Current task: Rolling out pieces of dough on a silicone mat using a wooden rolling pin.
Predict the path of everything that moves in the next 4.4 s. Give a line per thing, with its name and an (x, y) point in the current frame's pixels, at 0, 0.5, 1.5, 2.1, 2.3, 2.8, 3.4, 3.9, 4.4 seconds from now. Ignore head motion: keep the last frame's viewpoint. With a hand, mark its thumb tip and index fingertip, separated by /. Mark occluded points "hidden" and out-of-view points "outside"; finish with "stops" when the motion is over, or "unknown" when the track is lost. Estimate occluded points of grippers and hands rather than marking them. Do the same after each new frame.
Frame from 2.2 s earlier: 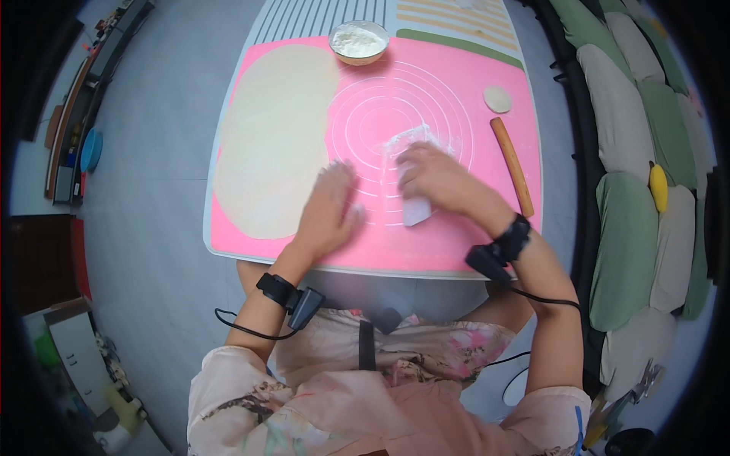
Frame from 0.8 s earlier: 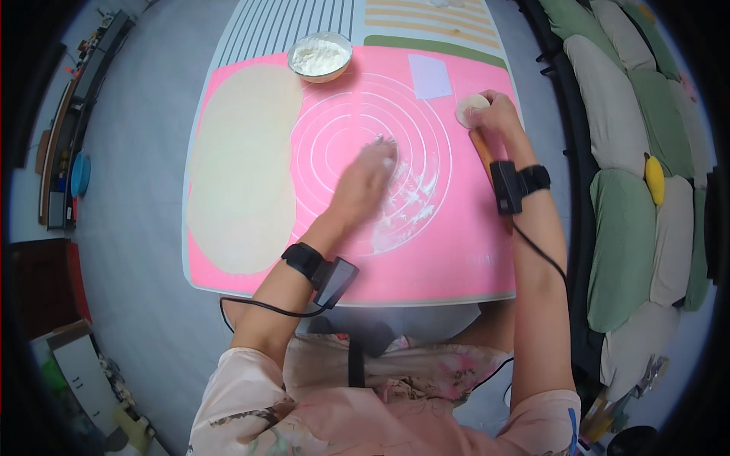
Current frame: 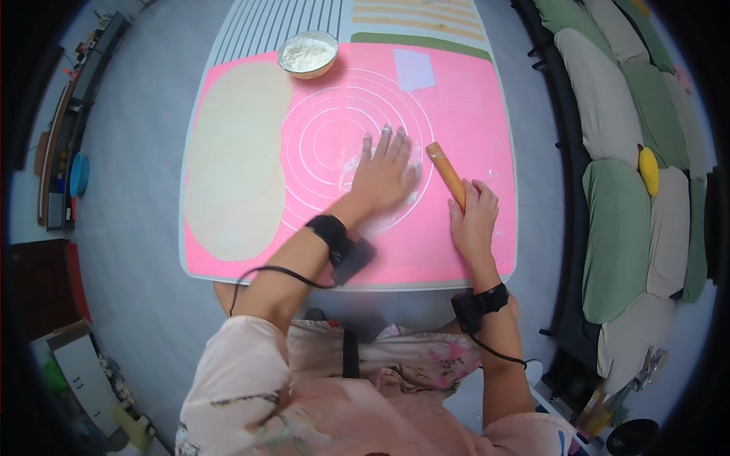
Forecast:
small round piece of dough: hidden hidden hidden (385, 184) (393, 191) (383, 195) (388, 194) (386, 199) (382, 198)
wooden rolling pin: (455, 186) (452, 185) (451, 189) (413, 230) (414, 224) (410, 238) (419, 209) stops
left hand: (409, 167)/(400, 136) (404, 156)/(395, 126) (409, 154)/(393, 124) (386, 176)/(375, 163) (394, 181)/(386, 166) (389, 183)/(379, 171) (387, 186)/(380, 176) stops
right hand: (450, 201)/(466, 178) (449, 203)/(461, 183) (450, 202)/(462, 181) (418, 238)/(416, 213) (411, 214)/(434, 183) (413, 213)/(435, 183) (416, 192)/(434, 164) unknown

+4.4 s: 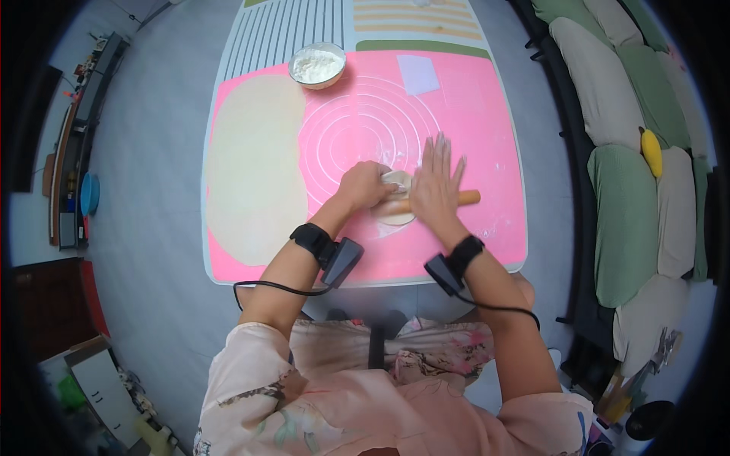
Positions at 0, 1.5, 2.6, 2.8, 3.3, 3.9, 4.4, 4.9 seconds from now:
small round piece of dough: (394, 198) (398, 191) (400, 185) (400, 182) (396, 185) (387, 191) (399, 186) (395, 191)
wooden rolling pin: (423, 204) (425, 203) (423, 204) (420, 191) (419, 188) (417, 194) (419, 188) (418, 194)
left hand: (397, 188)/(387, 180) (399, 176)/(393, 168) (401, 173)/(392, 169) (404, 174)/(390, 170) (400, 178)/(387, 172) (395, 173)/(383, 166) (402, 171)/(388, 168) (397, 175)/(386, 172)
right hand: (415, 175)/(430, 145) (432, 168)/(444, 141) (433, 165)/(446, 137) (429, 144)/(446, 118) (424, 141)/(442, 117) (418, 152)/(435, 127) (419, 140)/(438, 112) (417, 150)/(434, 122)

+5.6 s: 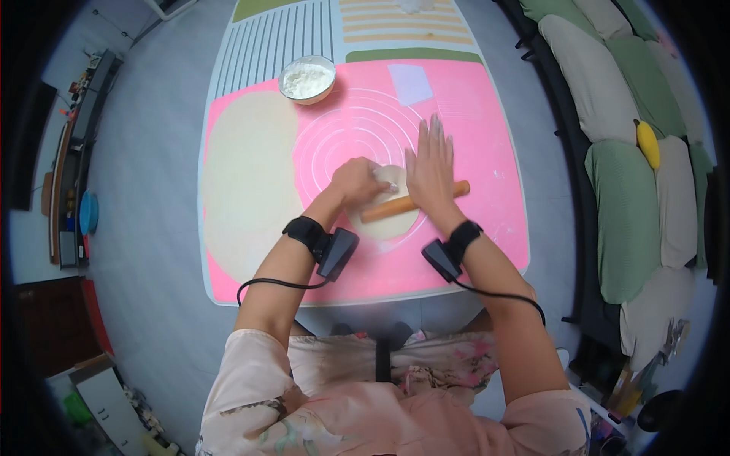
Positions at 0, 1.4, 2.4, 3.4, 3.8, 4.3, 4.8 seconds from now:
small round piece of dough: (384, 203) (373, 189) (377, 193) (383, 190) (379, 195) (381, 190) (375, 193)
wooden rolling pin: (416, 202) (420, 237) (416, 221) (412, 193) (413, 194) (413, 199) (423, 238)
left hand: (390, 187)/(379, 181) (372, 175)/(365, 173) (379, 175)/(371, 168) (386, 171)/(371, 167) (380, 171)/(374, 170) (375, 171)/(369, 172) (402, 179)/(403, 145)
right hand: (411, 157)/(427, 128) (420, 225)/(428, 194) (415, 194)/(426, 160) (404, 149)/(419, 117) (403, 155)/(418, 123) (403, 162)/(415, 131) (427, 249)/(428, 219)

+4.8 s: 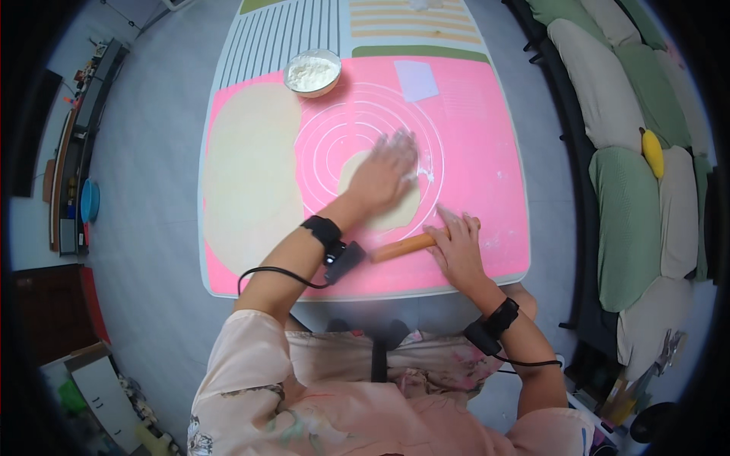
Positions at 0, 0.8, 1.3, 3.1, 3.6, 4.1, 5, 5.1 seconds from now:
small round piece of dough: (380, 192) (378, 194) (378, 194) (382, 196) (382, 195) (382, 195) (396, 198) (390, 196)
wooden rolling pin: (425, 239) (403, 182) (396, 226) (472, 181) (391, 216) (383, 180) (398, 220) (396, 216)
left hand: (408, 178)/(411, 144) (401, 129)/(400, 96) (317, 104)/(323, 85) (436, 217)/(430, 179) (363, 187)/(362, 167) (369, 155)/(356, 121) (359, 178)/(349, 166) (357, 191)/(351, 168)
right hand: (429, 250)/(432, 220) (414, 159)/(440, 132) (427, 240)/(420, 214) (486, 202)/(492, 183) (420, 221)/(416, 197) (385, 147)/(399, 115) (426, 236)/(418, 215) (420, 229)/(416, 207)

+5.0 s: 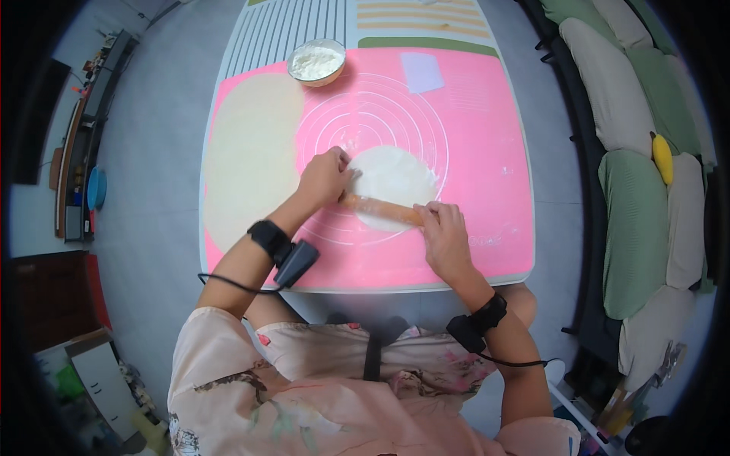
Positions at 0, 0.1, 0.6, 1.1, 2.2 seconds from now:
wooden rolling pin: (395, 212) (392, 209) (390, 190) (397, 174) (391, 172)
left hand: (355, 169)/(346, 156) (353, 182)/(347, 159) (374, 171)/(365, 133) (384, 136)/(378, 109) (373, 140)/(362, 107)
right hand: (423, 229)/(416, 208) (418, 222)/(413, 199) (402, 175)/(422, 141) (412, 143)/(434, 113) (408, 145)/(434, 117)

